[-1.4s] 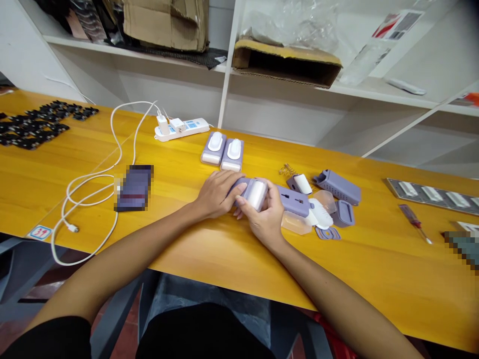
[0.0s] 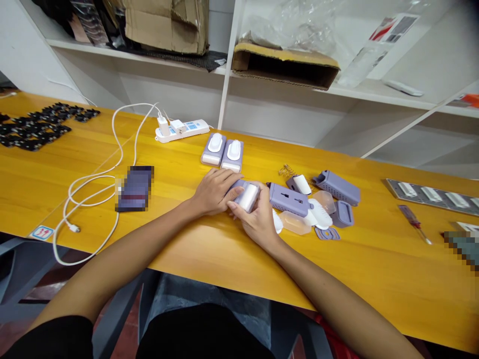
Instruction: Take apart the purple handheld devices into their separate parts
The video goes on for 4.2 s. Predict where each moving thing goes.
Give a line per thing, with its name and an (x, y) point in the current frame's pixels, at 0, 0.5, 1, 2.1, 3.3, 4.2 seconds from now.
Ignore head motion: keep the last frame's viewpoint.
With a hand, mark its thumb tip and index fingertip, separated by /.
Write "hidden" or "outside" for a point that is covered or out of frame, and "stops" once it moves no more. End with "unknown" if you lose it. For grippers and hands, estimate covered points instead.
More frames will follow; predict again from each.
purple handheld device body: (236, 189) (236, 189) (236, 189) (235, 189) (230, 188) (227, 183)
left hand: (242, 188)/(244, 178) (243, 187)/(242, 181) (242, 189)/(239, 183) (238, 183)/(236, 185) (238, 184)/(232, 184) (231, 174)/(228, 178)
right hand: (228, 203)/(247, 185) (229, 200)/(246, 187) (231, 200)/(246, 187) (236, 198)/(246, 185) (227, 207)/(243, 185) (233, 199)/(248, 174)

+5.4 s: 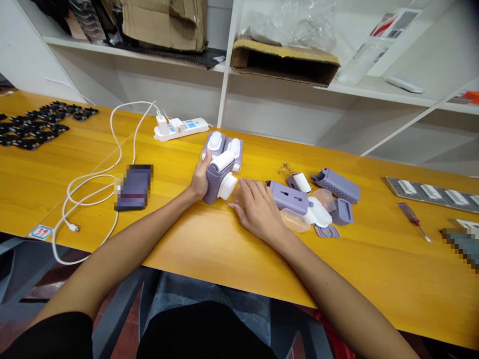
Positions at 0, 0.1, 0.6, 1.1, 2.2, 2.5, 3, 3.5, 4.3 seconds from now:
purple handheld device body: (217, 178) (218, 179) (225, 184) (227, 185) (231, 190) (228, 189) stops
white oval brush attachment: (228, 186) (229, 188) (235, 193) (238, 197) (243, 201) (240, 199) (239, 195) (237, 198) (238, 199)
left hand: (208, 145)/(225, 163) (209, 147)/(227, 165) (225, 188)/(234, 157) (236, 191)/(239, 162) (240, 193)/(243, 165) (237, 190)/(241, 163) (234, 183)/(238, 160) stops
right hand: (230, 202)/(235, 179) (229, 202)/(236, 175) (232, 206)/(235, 179) (234, 206)/(237, 187) (234, 210)/(243, 188) (233, 209)/(240, 187) (232, 200)/(238, 198) (241, 199)/(241, 203) (243, 198)/(244, 207)

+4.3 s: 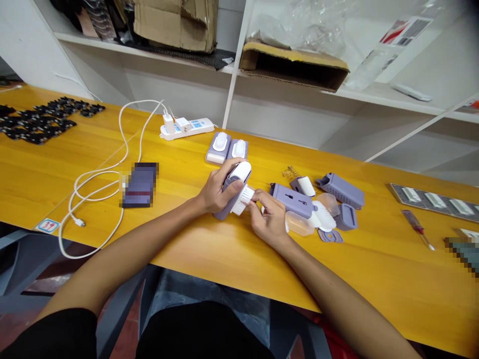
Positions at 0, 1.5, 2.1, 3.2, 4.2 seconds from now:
left hand: (242, 184)/(246, 164) (241, 163)/(245, 170) (242, 163)/(244, 177) (243, 160)/(240, 179) (245, 156)/(240, 181)

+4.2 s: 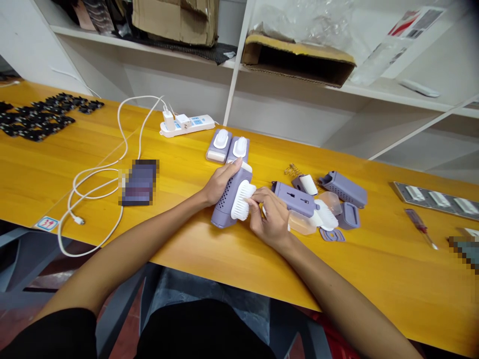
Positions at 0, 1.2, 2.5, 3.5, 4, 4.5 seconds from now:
left hand: (246, 153)/(241, 179) (239, 152)/(241, 173) (241, 154)/(252, 184) (239, 154)/(241, 177) (237, 152)/(239, 172) (240, 160)/(244, 170)
right hand: (249, 200)/(247, 206) (227, 212)/(247, 175) (228, 216)/(246, 176) (228, 218)/(239, 180) (237, 206)/(242, 183) (241, 195)/(246, 202)

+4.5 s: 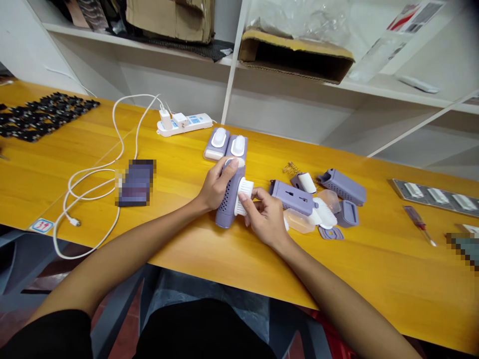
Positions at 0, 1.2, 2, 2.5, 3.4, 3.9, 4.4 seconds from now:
purple handheld device body: (230, 194) (230, 196) (228, 197) (226, 190) (211, 169) stops
white oval brush attachment: (244, 196) (244, 198) (242, 201) (258, 189) (228, 221) (219, 214) (224, 219)
left hand: (237, 159)/(242, 169) (239, 153)/(241, 173) (244, 151)/(243, 178) (233, 145)/(240, 174) (194, 133)/(212, 153) stops
right hand: (239, 195)/(244, 202) (248, 194)/(249, 207) (248, 199)/(247, 209) (265, 186)/(263, 197) (227, 217)/(234, 215) (223, 231)/(216, 216) (229, 236)/(215, 216)

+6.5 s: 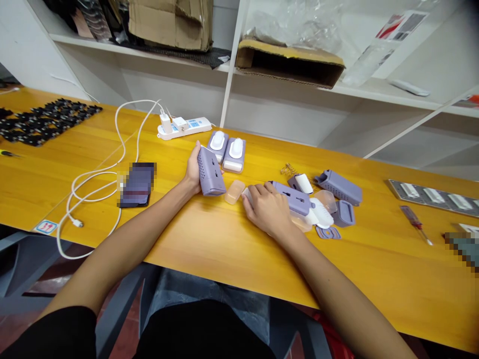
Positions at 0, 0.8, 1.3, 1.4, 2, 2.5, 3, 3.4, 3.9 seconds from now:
purple handheld device body: (210, 172) (210, 171) (211, 172) (211, 172) (221, 181) (225, 181) (228, 182) (229, 183) (237, 182)
white oval brush attachment: (246, 196) hidden hidden hidden hidden hidden hidden hidden (260, 205)
left hand: (197, 137)/(215, 156) (197, 139)/(216, 156) (199, 138)/(216, 157) (200, 138)/(217, 157) (207, 143)/(229, 163) (214, 144)/(236, 165) (211, 150)/(237, 168) (213, 148)/(236, 168) (214, 147)/(231, 161)
right hand: (244, 195)/(250, 197) (232, 206)/(228, 189) (241, 202)/(233, 194) (242, 202)/(235, 196) (230, 209)/(224, 191) (234, 208)/(227, 191) (229, 212)/(230, 191) (230, 210)/(233, 200) (242, 202)/(251, 188)

